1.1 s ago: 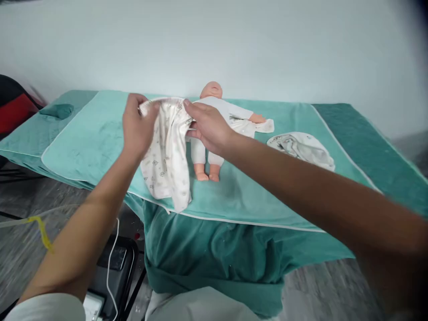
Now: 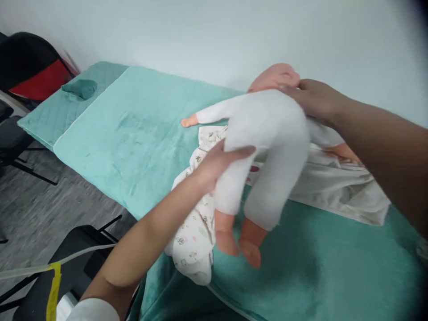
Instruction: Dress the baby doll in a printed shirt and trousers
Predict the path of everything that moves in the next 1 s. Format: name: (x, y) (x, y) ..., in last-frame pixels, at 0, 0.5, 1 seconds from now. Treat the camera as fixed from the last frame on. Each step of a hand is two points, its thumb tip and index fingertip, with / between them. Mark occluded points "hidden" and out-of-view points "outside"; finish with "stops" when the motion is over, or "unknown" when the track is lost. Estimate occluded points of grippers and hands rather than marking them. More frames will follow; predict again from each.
baby doll: (267, 129) (169, 107) (165, 119)
cream baby shirt with pale print: (324, 183) (324, 183) (282, 174)
left hand: (259, 147)/(252, 140) (150, 118)/(154, 123) (213, 212)/(207, 198)

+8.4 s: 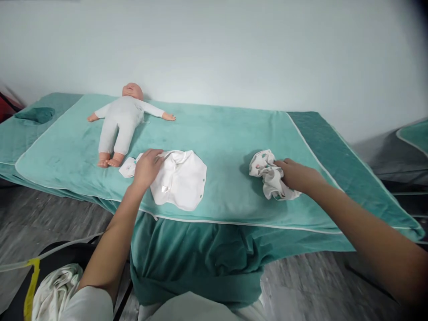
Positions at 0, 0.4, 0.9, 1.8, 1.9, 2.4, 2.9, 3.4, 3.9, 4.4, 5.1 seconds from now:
white baby shirt with teal print: (177, 179) (176, 177) (175, 160) (197, 144) (195, 146) (218, 149) (202, 162) (203, 153) (204, 143) stops
white baby trousers with teal print: (271, 176) (275, 180) (290, 181) stops
left hand: (162, 158)/(165, 151) (160, 145)/(161, 147) (172, 99)/(167, 107) (164, 103)/(178, 98) (162, 110)/(174, 106) (158, 128)/(165, 125) (187, 147)/(191, 142) (195, 133)/(188, 124) (198, 125)/(192, 115) stops
right hand: (279, 172)/(272, 167) (246, 174)/(245, 163) (247, 176)/(247, 161) (228, 114)/(216, 114) (232, 120)/(218, 119) (283, 129)/(266, 126) (209, 146)/(202, 141) (208, 140)/(214, 125) (212, 133)/(219, 121) (211, 130)/(220, 120) (212, 129)/(220, 117)

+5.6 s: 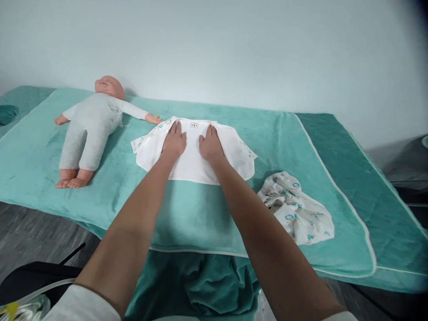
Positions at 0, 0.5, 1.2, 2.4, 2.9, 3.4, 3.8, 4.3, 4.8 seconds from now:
baby doll: (96, 117) (96, 117) (96, 117) (102, 121) (122, 116) (200, 142) (199, 147) (199, 158) (201, 155)
white baby shirt with teal print: (193, 152) (192, 153) (189, 156) (171, 154) (171, 154) (171, 154) (171, 154) (155, 160) (169, 161)
left hand: (184, 133)/(179, 122) (185, 134)/(178, 126) (185, 149)/(178, 137) (86, 125)/(85, 128) (97, 118)/(105, 123) (192, 150)/(182, 141) (181, 149)/(184, 150) (175, 151)/(181, 146) (158, 137)/(157, 137)
right hand: (202, 136)/(211, 126) (201, 136)/(209, 128) (194, 146)/(199, 134) unknown

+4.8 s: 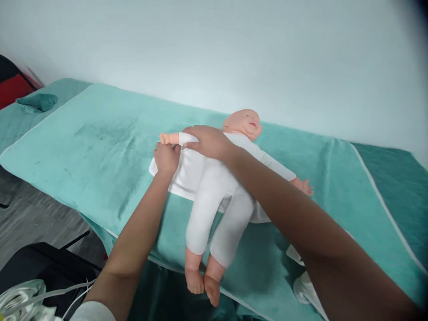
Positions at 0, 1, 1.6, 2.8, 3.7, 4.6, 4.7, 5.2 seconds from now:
baby doll: (224, 174) (215, 177) (230, 173) (216, 170) stops
white baby shirt with teal print: (186, 173) (188, 168) (193, 166) (199, 151) (196, 160) (186, 160) stops
left hand: (179, 144)/(178, 144) (194, 148)/(189, 154) (216, 128)/(213, 135) (216, 165)/(229, 158) (145, 151)/(149, 135) (165, 191)/(166, 192) (164, 195)/(167, 195) (162, 189)/(167, 185)
right hand: (186, 143)/(183, 136) (207, 135)/(205, 132) (264, 157)/(264, 160) (236, 158)/(238, 162) (239, 158)/(238, 166) (227, 160)/(226, 174) (228, 161)/(227, 174) (246, 156)/(240, 170)

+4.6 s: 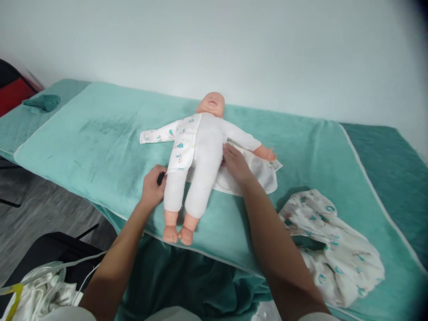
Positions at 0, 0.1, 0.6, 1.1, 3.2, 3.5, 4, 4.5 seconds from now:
baby doll: (204, 144) (204, 144) (204, 144) (204, 144) (197, 133) (201, 144) stops
white baby shirt with teal print: (184, 145) (185, 145) (185, 144) (238, 168) (248, 159) (237, 155) (214, 138) (210, 137)
left hand: (166, 175)/(167, 175) (166, 177)/(168, 177) (164, 171)/(168, 168) (204, 131)/(203, 121) (237, 133)/(240, 122) (241, 128)/(246, 125) (205, 111)/(203, 109) (198, 139)/(197, 133)
right hand: (220, 142)/(221, 156) (221, 143)/(222, 157) (238, 138)/(234, 151) (282, 138)/(280, 139) (277, 129)/(260, 129) (249, 149)/(243, 129) (206, 168)/(208, 152) (206, 165)/(202, 167)

